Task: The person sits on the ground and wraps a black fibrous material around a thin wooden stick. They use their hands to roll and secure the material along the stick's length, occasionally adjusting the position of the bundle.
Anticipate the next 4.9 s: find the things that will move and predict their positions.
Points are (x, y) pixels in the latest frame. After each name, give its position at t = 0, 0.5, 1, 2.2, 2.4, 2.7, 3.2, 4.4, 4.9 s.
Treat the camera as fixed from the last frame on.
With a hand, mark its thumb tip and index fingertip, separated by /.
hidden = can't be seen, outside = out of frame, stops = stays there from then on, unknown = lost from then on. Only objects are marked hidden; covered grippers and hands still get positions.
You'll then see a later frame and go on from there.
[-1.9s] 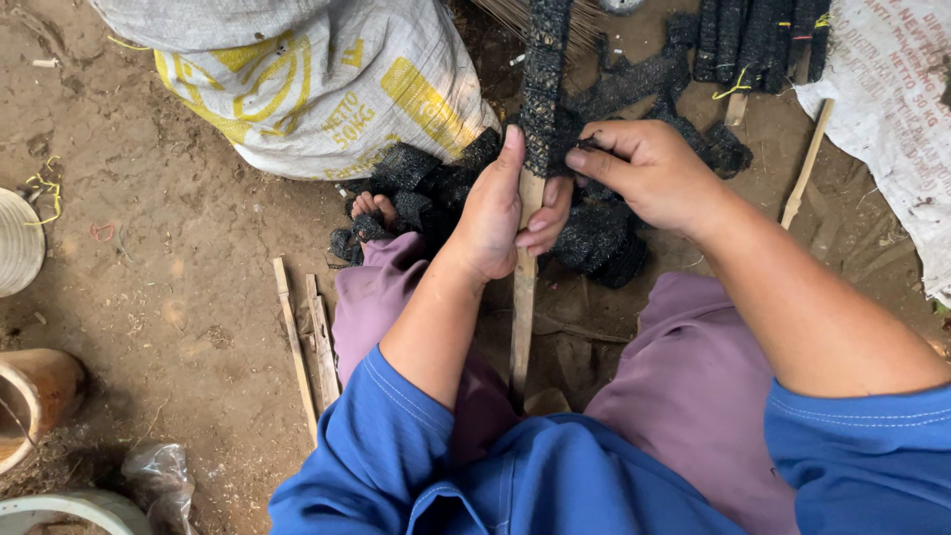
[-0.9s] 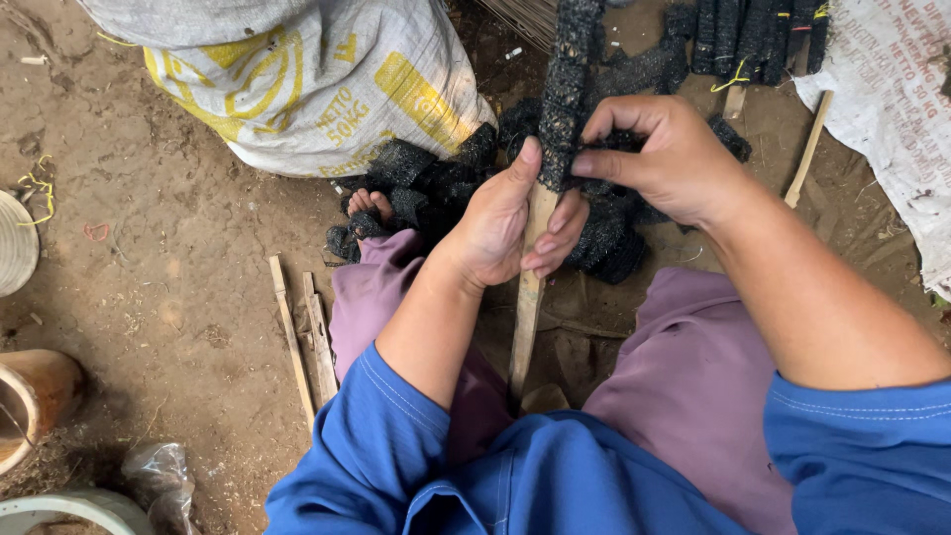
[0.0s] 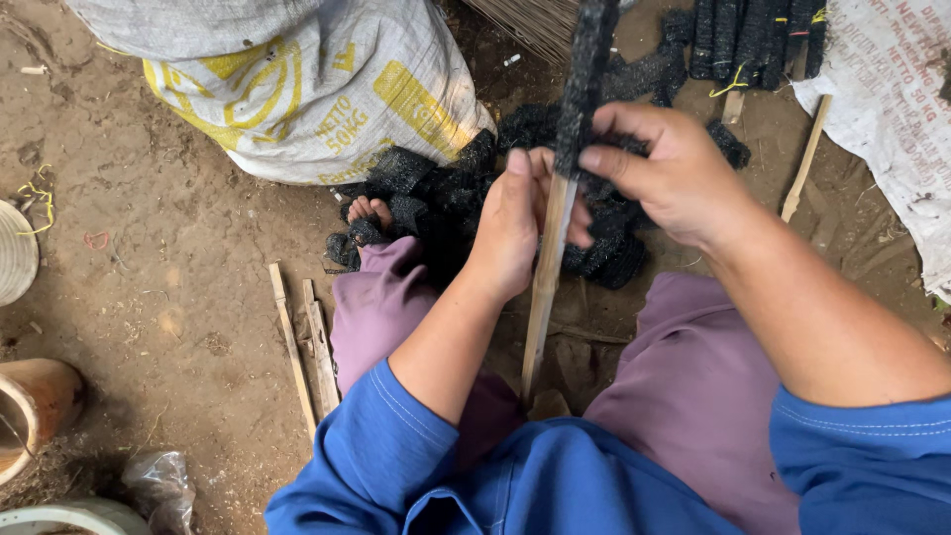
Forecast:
wooden stick wrapped in black mesh: (568, 160) (534, 161) (555, 167) (528, 172) (530, 169) (549, 175) (558, 170) (571, 161) (560, 146)
black mesh strip: (615, 149) (566, 146) (602, 157) (571, 168) (576, 171) (585, 165) (595, 166) (611, 152) (613, 152)
left hand: (526, 153)/(576, 184) (511, 142)/(550, 186) (524, 143)/(561, 220) (496, 148)/(556, 197) (510, 155)/(555, 196) (520, 156)/(571, 205) (531, 149)/(581, 200) (547, 148)/(587, 188) (539, 155)/(572, 163)
right hand: (581, 165)/(578, 155) (568, 155)/(588, 158) (572, 165)/(579, 147) (584, 188)/(597, 179) (592, 191)/(605, 177) (588, 179)/(601, 166) (608, 161)/(593, 149) (592, 145)/(586, 134) (576, 146)/(591, 123)

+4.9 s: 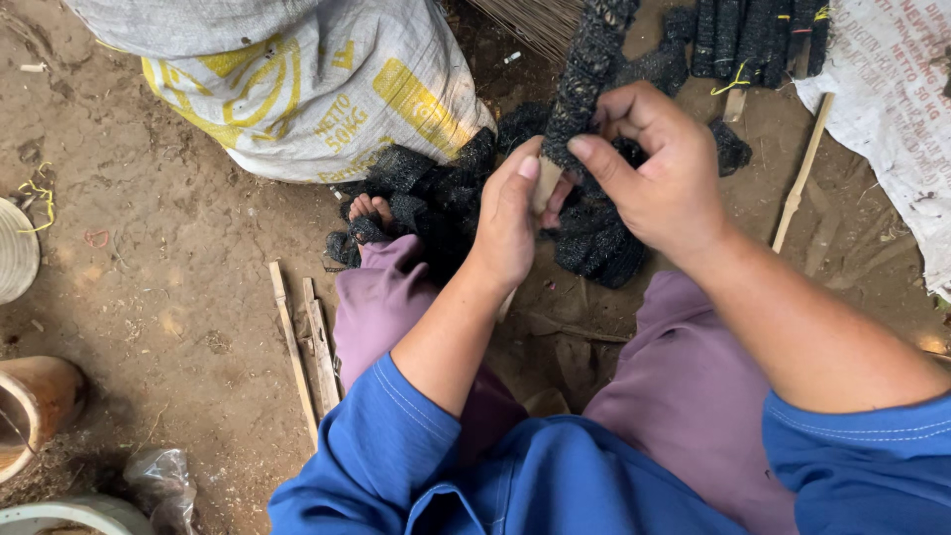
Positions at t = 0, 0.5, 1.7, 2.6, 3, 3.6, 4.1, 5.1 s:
wooden stick wrapped in black mesh: (559, 146) (549, 149) (531, 145) (550, 162) (547, 164) (535, 158) (532, 149) (551, 150)
black mesh strip: (612, 152) (591, 164) (574, 157) (581, 183) (578, 180) (570, 161) (566, 153) (588, 162)
left hand: (538, 155)/(571, 163) (523, 134)/(551, 188) (508, 133)/(536, 142) (528, 136)/(580, 128) (515, 133)/(570, 133) (533, 150)/(553, 130) (525, 147)/(522, 137) (528, 146)/(540, 112)
right hand: (575, 145)/(590, 122) (579, 165)/(592, 151) (580, 160)/(594, 156) (565, 178)/(550, 176) (567, 172)/(557, 164) (561, 169)/(562, 170) (564, 169)/(575, 161) (566, 168)/(568, 161)

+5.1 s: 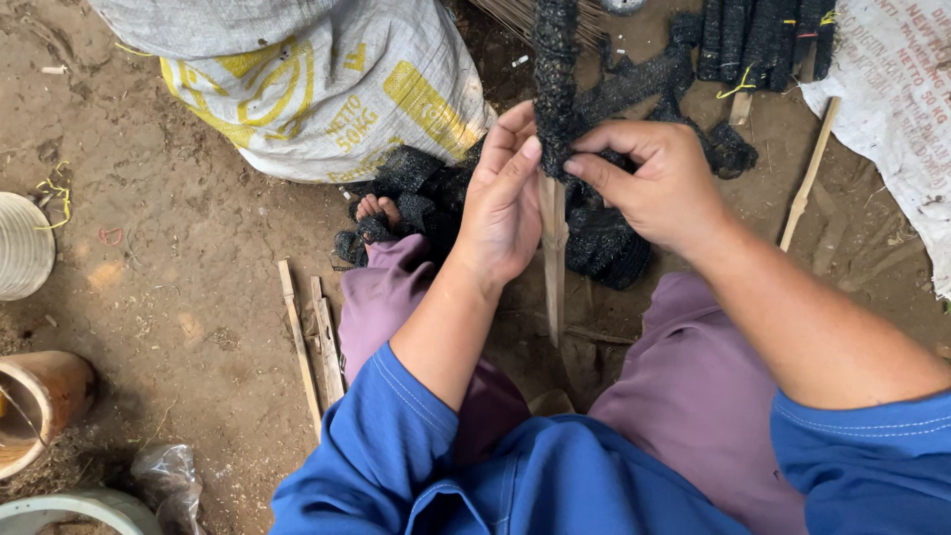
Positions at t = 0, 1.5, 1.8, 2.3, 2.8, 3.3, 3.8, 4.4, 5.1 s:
wooden stick wrapped in black mesh: (554, 149) (536, 157) (536, 163) (552, 148) (551, 154) (551, 155) (548, 163) (540, 163) (532, 165)
black mesh strip: (591, 160) (577, 163) (570, 187) (576, 157) (576, 168) (587, 161) (581, 184) (566, 183) (576, 163)
left hand: (532, 144)/(543, 110) (513, 142)/(519, 135) (512, 143)/(538, 117) (526, 145)/(549, 131) (543, 148)/(542, 138) (539, 148)/(533, 141) (530, 146)/(544, 132) (520, 130)/(542, 126) (526, 132)/(547, 145)
right hand: (569, 166)/(572, 159) (559, 163)/(577, 153) (556, 172)/(541, 165) (554, 164)/(573, 164) (562, 173)/(577, 166) (574, 153)/(592, 145) (562, 163)/(558, 165) (553, 164)/(547, 167) (558, 167)/(576, 158)

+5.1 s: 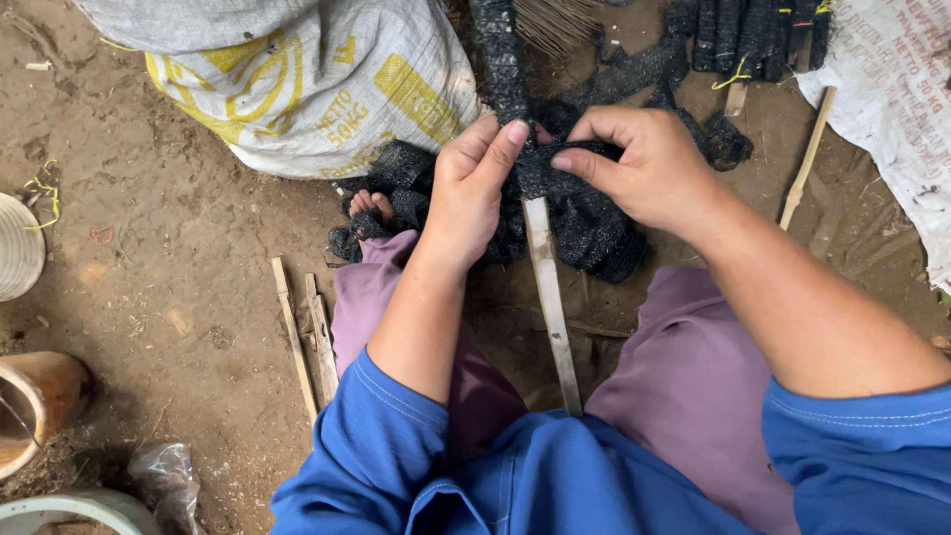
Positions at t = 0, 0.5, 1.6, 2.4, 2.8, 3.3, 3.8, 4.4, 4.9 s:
wooden stick wrapped in black mesh: (526, 160) (529, 154) (521, 147) (530, 163) (536, 172) (533, 172) (533, 126) (537, 169) (543, 170)
black mesh strip: (571, 158) (559, 187) (556, 173) (565, 157) (572, 198) (572, 224) (581, 143) (579, 186) (582, 191)
left hand: (519, 127)/(541, 140) (522, 138)/(560, 143) (521, 134)/(514, 132) (511, 139)/(525, 121) (515, 151)/(533, 133) (504, 142)/(540, 132) (530, 135)/(526, 105) (526, 154)/(547, 146) (534, 166)/(557, 158)
right hand: (552, 162)/(570, 152) (544, 177)/(532, 177) (556, 178)/(565, 169) (565, 146)/(573, 152) (553, 180)/(533, 175) (544, 187)/(526, 201) (569, 135)/(576, 145) (562, 174)/(549, 173) (560, 170)/(569, 175)

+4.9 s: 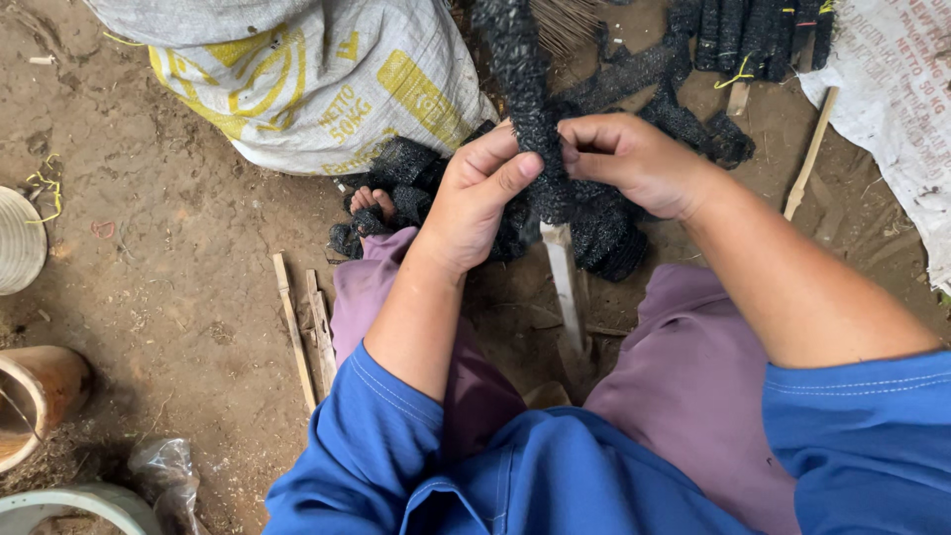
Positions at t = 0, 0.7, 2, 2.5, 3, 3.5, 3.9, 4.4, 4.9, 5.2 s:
wooden stick wrapped in black mesh: (544, 166) (538, 169) (520, 142) (532, 165) (534, 165) (532, 163) (538, 158) (526, 143) (508, 137) (506, 138)
black mesh strip: (582, 187) (578, 202) (561, 156) (577, 156) (584, 191) (585, 200) (575, 246) (564, 151) (564, 141) (574, 148)
left hand: (535, 161)/(558, 154) (531, 153)/(549, 131) (515, 122)/(513, 122) (519, 143)/(538, 134) (513, 141)/(532, 122) (510, 139)/(533, 125) (510, 133)/(526, 95) (532, 139)/(504, 150) (508, 126)/(479, 143) (504, 127)/(486, 132)
right hand: (561, 167)/(570, 172) (553, 160)/(523, 161) (572, 139)/(592, 132) (557, 151)/(568, 148) (556, 156)/(554, 159) (560, 166)/(545, 163) (561, 156)/(551, 154) (547, 154)/(569, 148) (591, 133)/(611, 120) (610, 122)/(619, 118)

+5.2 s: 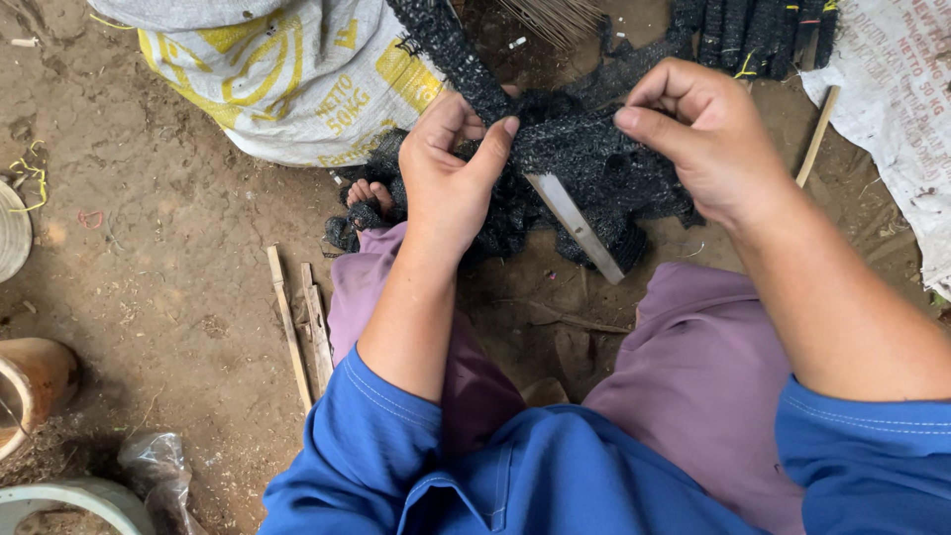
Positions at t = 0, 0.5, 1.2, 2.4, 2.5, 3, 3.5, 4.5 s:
wooden stick wrapped in black mesh: (514, 134) (531, 151) (488, 109) (446, 101) (446, 103) (482, 115) (518, 140) (541, 149)
black mesh strip: (582, 146) (595, 154) (567, 196) (581, 197) (589, 188) (641, 72) (606, 122) (623, 94)
left hand: (512, 122)/(494, 127) (523, 138)/(515, 124) (462, 108)/(461, 106) (477, 105)/(454, 87) (478, 107)/(456, 90) (515, 130)/(500, 104) (537, 168)/(539, 117) (535, 147)/(548, 124)
right hand: (620, 121)/(630, 116) (594, 135)/(595, 135) (555, 165)/(527, 191) (605, 194)/(547, 163) (621, 204)/(553, 144) (622, 107)/(618, 98) (598, 144)/(574, 171) (639, 87)/(641, 77)

